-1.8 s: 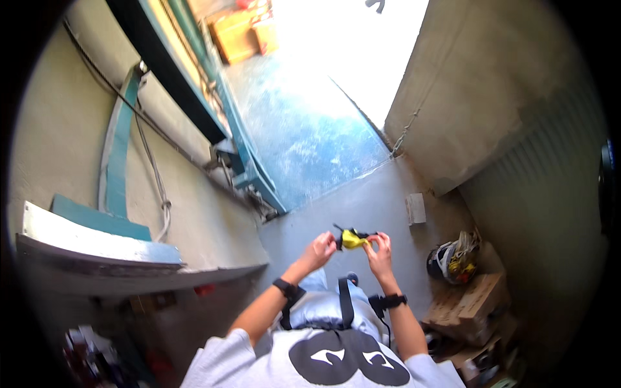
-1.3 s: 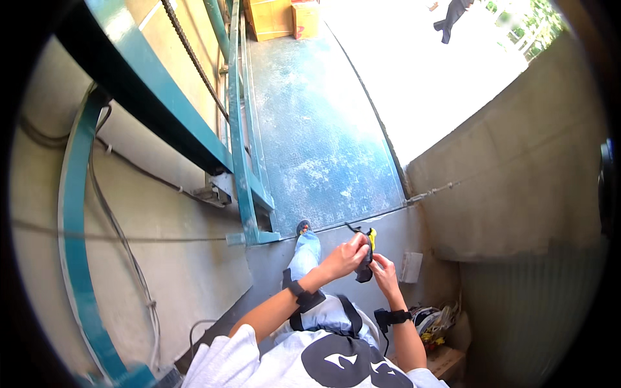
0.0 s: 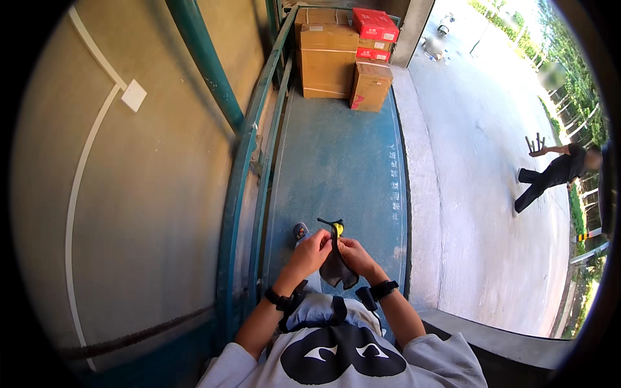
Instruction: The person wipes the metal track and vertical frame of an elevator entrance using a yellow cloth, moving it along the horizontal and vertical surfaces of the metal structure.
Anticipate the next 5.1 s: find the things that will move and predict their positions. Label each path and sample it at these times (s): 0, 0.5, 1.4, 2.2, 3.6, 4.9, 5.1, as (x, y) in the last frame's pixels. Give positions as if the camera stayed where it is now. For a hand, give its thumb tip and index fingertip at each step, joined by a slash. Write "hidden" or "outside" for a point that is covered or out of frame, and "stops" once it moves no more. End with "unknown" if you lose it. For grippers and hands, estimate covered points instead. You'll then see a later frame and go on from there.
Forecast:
yellow and gray cloth: (337, 256) (330, 136) (258, 84) (250, 133) (252, 133) (272, 54) (261, 92)
left hand: (330, 241)/(327, 237) (324, 141)/(320, 141) (256, 170)/(239, 173) (233, 289)/(249, 291) (237, 170)/(238, 181) (240, 143)/(241, 153) (243, 143)/(241, 150)
right hand: (336, 240)/(330, 248) (329, 156)/(328, 149) (264, 82)/(258, 86) (260, 146)/(239, 136) (257, 146)/(249, 146) (267, 62)/(267, 61) (255, 100)/(255, 99)

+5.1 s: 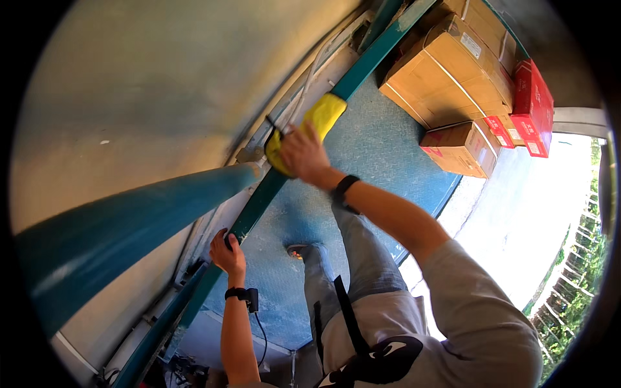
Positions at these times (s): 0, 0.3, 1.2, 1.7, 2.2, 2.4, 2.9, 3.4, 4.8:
yellow and gray cloth: (304, 132) (235, 242) (236, 312) (199, 289) (196, 294) (200, 293) (185, 312) (177, 318) (169, 344)
left hand: (227, 234)/(224, 229) (228, 287)/(223, 279) (244, 312)/(235, 305) (203, 302)/(196, 302) (194, 302)/(187, 301) (202, 302)/(190, 302) (188, 312)/(180, 315) (183, 322)/(172, 320) (174, 347)/(171, 344)
right hand: (284, 151)/(287, 140) (231, 267)/(230, 264) (215, 310)/(221, 310) (199, 276)/(184, 266) (199, 285)/(189, 277) (196, 280)/(189, 270) (188, 308)/(178, 304) (184, 321)/(174, 308) (183, 352)/(168, 343)

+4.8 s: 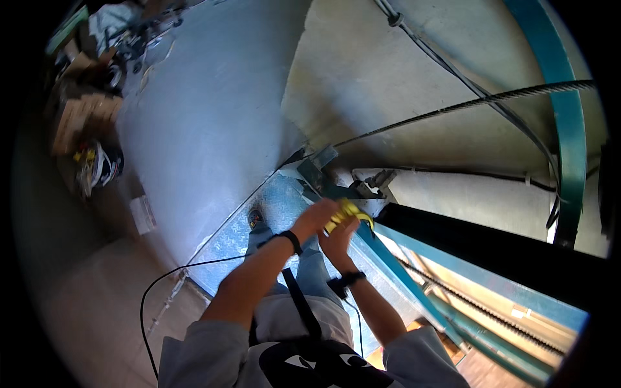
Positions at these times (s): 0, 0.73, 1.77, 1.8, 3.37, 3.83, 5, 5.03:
yellow and gray cloth: (344, 213) (314, 183) (326, 168) (327, 163) (348, 240) (366, 210) (323, 181) (322, 180)
left hand: (330, 215)/(333, 209) (299, 205)/(301, 195) (316, 195)/(319, 180) (317, 190)/(321, 174) (336, 253)/(346, 241) (362, 213)/(365, 208) (315, 178)/(326, 175) (315, 176)/(325, 173)
right hand: (317, 230)/(345, 211) (298, 202)/(319, 183) (324, 179)/(328, 162) (325, 174)/(329, 157) (340, 245)/(354, 238) (368, 214)/(367, 213) (326, 182)/(327, 177) (321, 177)/(323, 171)

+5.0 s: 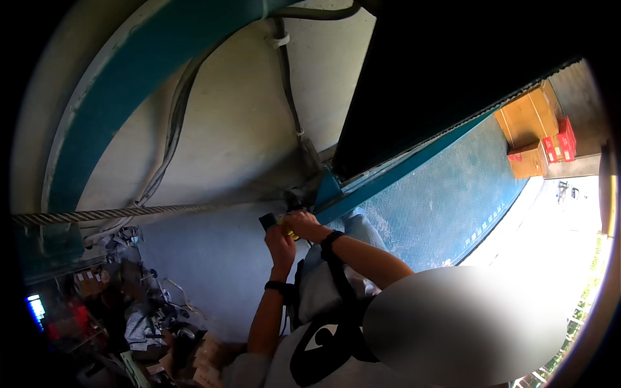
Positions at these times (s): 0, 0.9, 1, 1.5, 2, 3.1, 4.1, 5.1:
yellow and gray cloth: (291, 227) (301, 211) (308, 209) (299, 216) (333, 187) (321, 183) (425, 228) hidden
left hand: (285, 234)/(284, 226) (276, 241)/(279, 234) (274, 238)/(277, 231) (279, 237)/(282, 230) (323, 219)/(323, 201) (279, 234)/(273, 218) (419, 241)/(426, 219) unknown
right hand: (289, 226)/(285, 221) (306, 222)/(299, 214) (318, 215)/(310, 207) (305, 223)/(299, 215) (328, 201)/(331, 190) (315, 197)/(313, 189) (422, 230)/(420, 217) unknown

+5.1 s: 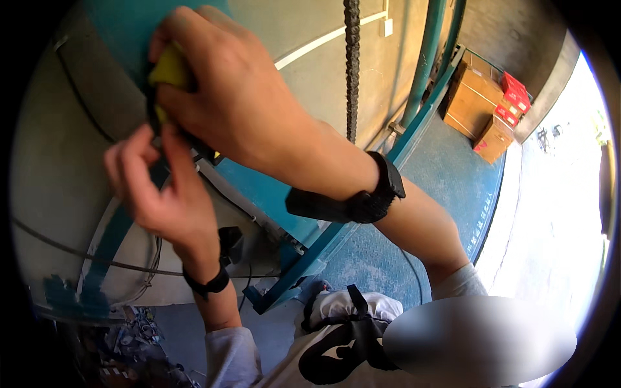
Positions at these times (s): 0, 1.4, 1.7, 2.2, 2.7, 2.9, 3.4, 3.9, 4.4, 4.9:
yellow and gray cloth: (173, 85) (217, 190) (276, 235) (306, 223) (318, 211) (411, 264) (439, 343) (482, 228) (503, 248) (514, 193)
left hand: (175, 133)/(161, 133) (224, 218)/(218, 224) (286, 248)/(284, 246) (313, 235)/(318, 242) (335, 271)/(335, 270) (340, 279)/(340, 280) (369, 257)/(364, 259) (410, 227)/(405, 228) (442, 183)/(437, 186) (449, 163)/(447, 167)
right hand: (185, 100)/(186, 65) (229, 219)/(235, 204) (283, 247)/(282, 238) (309, 217)/(312, 211) (327, 220)/(329, 209) (407, 269)/(414, 267) (442, 339)/(445, 344) (486, 233)/(490, 233) (504, 240)/(500, 249) (513, 188)/(515, 193)

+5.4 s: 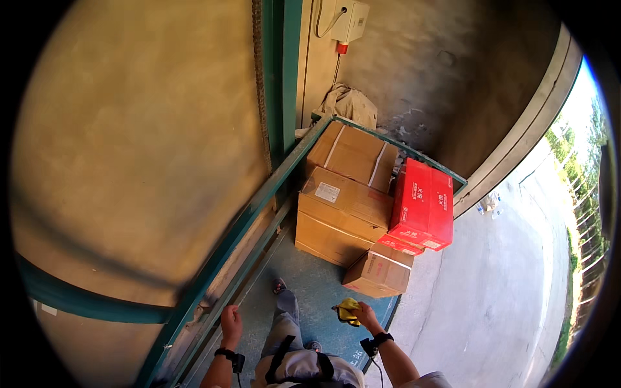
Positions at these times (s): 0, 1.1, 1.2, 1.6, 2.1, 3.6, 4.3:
yellow and gray cloth: (348, 311) (347, 114) (344, 103) (329, 116) (305, 138) (270, 185) (224, 254)
left hand: (236, 313)/(236, 309) (230, 250)/(223, 251) (227, 256)/(220, 255) (228, 251)/(220, 256) (231, 244)/(225, 252) (207, 267)/(202, 261) (242, 352)/(241, 352)
right hand: (352, 313)/(354, 304) (350, 119)/(351, 110) (342, 107)/(342, 100) (323, 121)/(325, 116) (302, 150)/(301, 144) (271, 197)/(268, 194) (235, 265)/(222, 256)

